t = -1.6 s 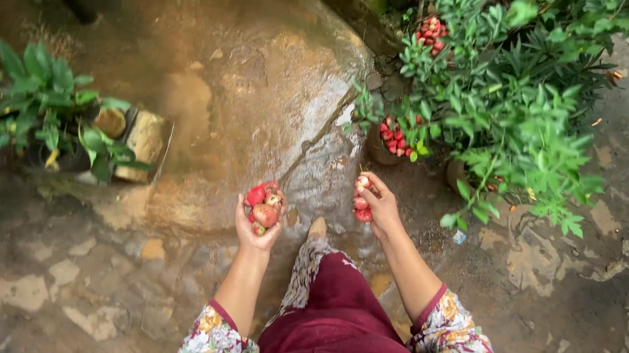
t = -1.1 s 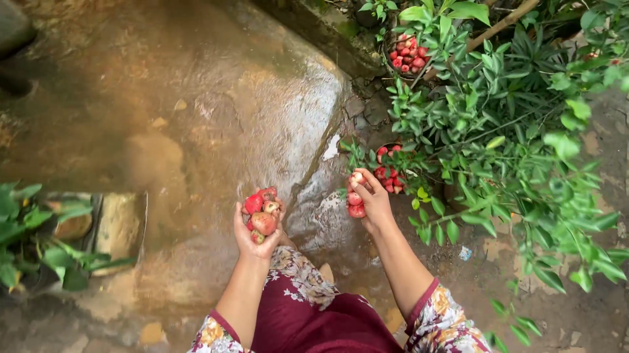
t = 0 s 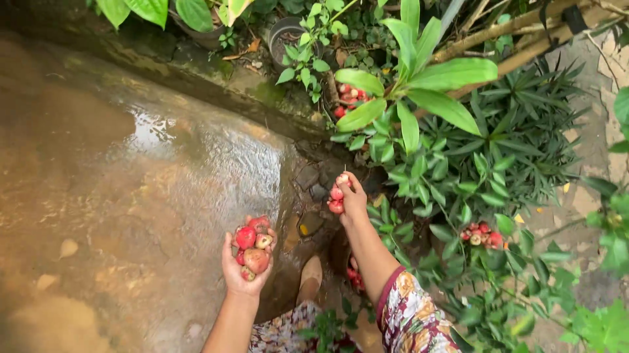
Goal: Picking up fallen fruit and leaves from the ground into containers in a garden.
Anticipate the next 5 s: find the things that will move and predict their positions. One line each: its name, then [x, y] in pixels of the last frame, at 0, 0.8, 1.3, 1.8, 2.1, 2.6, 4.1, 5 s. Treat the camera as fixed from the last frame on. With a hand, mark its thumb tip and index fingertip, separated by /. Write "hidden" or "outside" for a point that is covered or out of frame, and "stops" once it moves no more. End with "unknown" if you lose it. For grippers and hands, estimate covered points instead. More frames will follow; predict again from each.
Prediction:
handful of red and pale rose apples: [253, 247] [275, 149] [271, 140] [274, 139] [276, 141] [290, 141] [310, 135] [289, 130]
small handful of red rose apples: [338, 195] [359, 139] [361, 133] [374, 112] [376, 109] hidden hidden hidden
left hand: [228, 232]/[249, 216] [263, 132]/[278, 131] [261, 124]/[275, 124] [263, 123]/[278, 123] [266, 125]/[280, 125] [280, 128]/[292, 125] [302, 128]/[302, 119] [288, 127]/[288, 121]
right hand: [340, 180]/[343, 173] [364, 127]/[366, 125] [369, 122]/[377, 121] [378, 102]/[377, 105] [375, 103]/[382, 103] [296, 133]/[302, 118] [321, 142]/[321, 131] [362, 96]/[370, 91]

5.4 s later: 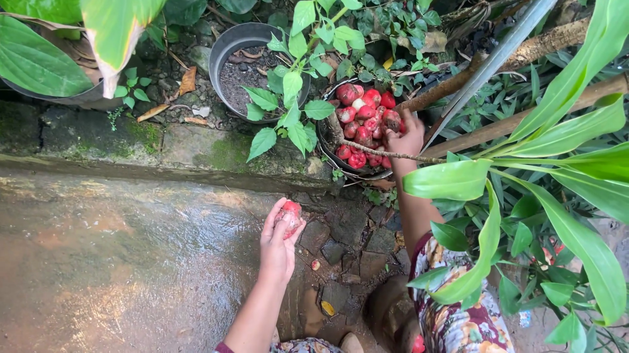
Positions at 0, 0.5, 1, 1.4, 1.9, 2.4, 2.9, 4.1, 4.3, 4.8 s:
handful of red and pale rose apples: [288, 218] [333, 222] hidden hidden hidden hidden hidden hidden hidden hidden
left hand: [286, 215]/[284, 200] [338, 235]/[333, 210] [332, 242]/[334, 204] [304, 248]/[304, 214] [299, 249]/[297, 214] [288, 283]/[277, 246] outside outside outside outside
right hand: [391, 130]/[405, 109] [349, 212]/[332, 202] [381, 167]/[387, 158] [373, 174]/[390, 157] [356, 171]/[371, 155] [364, 192]/[378, 182] [411, 291]/[410, 272] outside outside outside

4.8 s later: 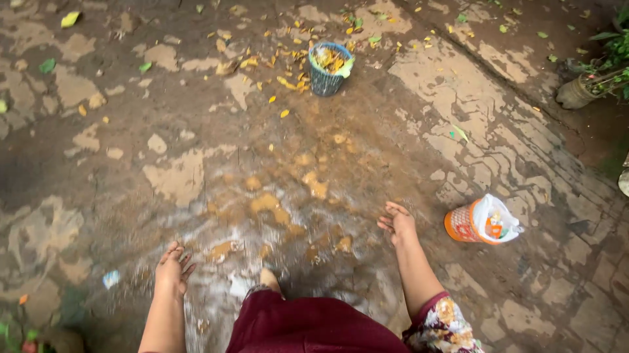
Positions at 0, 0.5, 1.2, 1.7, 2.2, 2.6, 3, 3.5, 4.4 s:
left hand: [180, 249]/[178, 243] [217, 94]/[216, 91] outside outside outside outside outside outside outside
right hand: [389, 207]/[387, 203] [395, 135]/[392, 131] outside outside outside outside outside outside outside

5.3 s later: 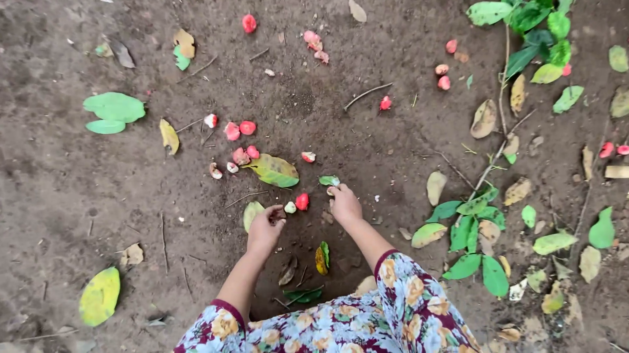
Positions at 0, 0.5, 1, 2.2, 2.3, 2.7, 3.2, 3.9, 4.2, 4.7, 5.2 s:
handful of bruised red rose apples: hidden hidden hidden [232, 166] [232, 171] [227, 164] [245, 149] [175, 143] [149, 146] [131, 163] [146, 153]
bright red rose apple: [302, 201] [301, 200] [302, 174] hidden hidden [285, 141] [259, 150] hidden hidden hidden hidden
dull pink rose apple: [240, 156] [240, 156] [240, 156] [238, 163] [247, 161] [275, 138] [247, 142] hidden hidden hidden hidden
split pink rose apple: [232, 130] [232, 130] [232, 130] [232, 130] [232, 130] [232, 130] [232, 130] [232, 132] [232, 133] [213, 136] [219, 131]
left hand: [283, 221]/[281, 208] [289, 212]/[292, 202] [248, 178]/[245, 176] [230, 177]/[226, 159] [235, 178]/[228, 164] [236, 162]/[229, 158] [235, 143]/[244, 134] [154, 135]/[169, 125] [128, 141]/[143, 127] [106, 161]/[122, 146] [125, 148]/[135, 137]
right hand: [330, 192]/[332, 194] [311, 212]/[301, 203] [304, 184]/[295, 175] [244, 164]/[233, 155] [252, 167]/[242, 156] [267, 147]/[273, 133] [245, 156]/[248, 137] [215, 110]/[219, 92] [231, 137]/[219, 118] [211, 138]/[191, 120] [215, 137]/[211, 129]

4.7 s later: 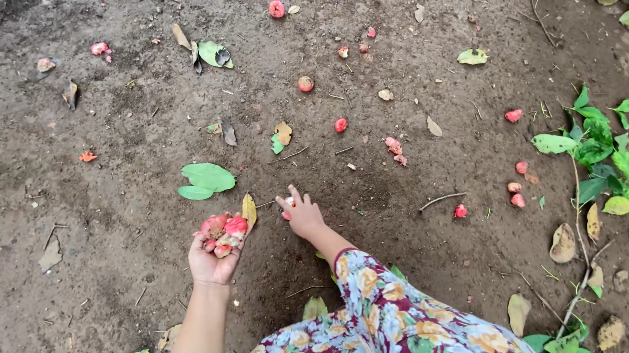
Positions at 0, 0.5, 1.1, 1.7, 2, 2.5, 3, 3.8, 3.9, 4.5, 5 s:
handful of bruised red rose apples: [223, 233] [240, 225] [354, 171] [389, 174] [386, 172] [393, 177] [418, 170] [417, 172] [422, 173] [391, 180] [373, 171]
brownish pink rose apple: [514, 187] [514, 187] [514, 187] [514, 187] [514, 187] [491, 184] [428, 165] hidden hidden hidden hidden
pink bell-shaped rose apple: [517, 200] [517, 200] [517, 200] [517, 200] [517, 200] [492, 191] hidden hidden hidden hidden hidden
left hand: [203, 228]/[221, 215] [224, 217]/[234, 208] [344, 168]/[354, 166] [378, 161]/[393, 159] [378, 159]/[389, 159] [385, 165]/[397, 164] [396, 167]/[412, 166] [390, 166]/[406, 164] [394, 165]/[411, 164] [382, 166]/[395, 164] [364, 157]/[375, 153]
right hand: [292, 218]/[278, 197] [294, 217]/[293, 208] [375, 194]/[361, 171] [449, 202]/[461, 192] [501, 199]/[501, 185] [485, 190]/[490, 176] [427, 188]/[423, 170] [437, 189]/[440, 161] [442, 188]/[449, 160] [473, 288]/[491, 284] [520, 167]/[531, 163]

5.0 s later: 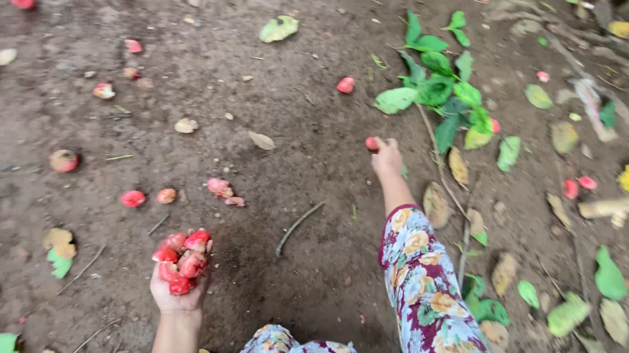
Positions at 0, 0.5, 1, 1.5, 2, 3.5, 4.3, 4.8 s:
handful of bruised red rose apples: [183, 260] [139, 284] [123, 301] [116, 308] [96, 343] outside outside outside
small pink rose apple: [372, 143] [321, 133] [304, 125] hidden hidden hidden hidden hidden
crushed pink rose apple: [222, 189] [222, 189] [222, 189] [220, 185] [182, 189] hidden hidden hidden
orange-pink rose apple: [166, 195] [166, 195] [166, 195] [166, 195] [166, 195] [136, 222] [129, 237] [118, 248]
ribbed red rose apple: [133, 198] [133, 198] [133, 198] [133, 198] [133, 198] [144, 206] [134, 225] [146, 252]
left hand: [162, 250]/[177, 235] [114, 280]/[127, 261] [92, 299]/[106, 279] [85, 307]/[97, 286] [66, 345]/[76, 325] outside outside outside
right hand: [373, 148]/[382, 138] [316, 153]/[311, 144] [313, 143]/[299, 117] [226, 210]/[211, 188] [183, 203]/[172, 184] [144, 207]/[133, 201] [146, 248]/[126, 226] [118, 257]/[120, 240]

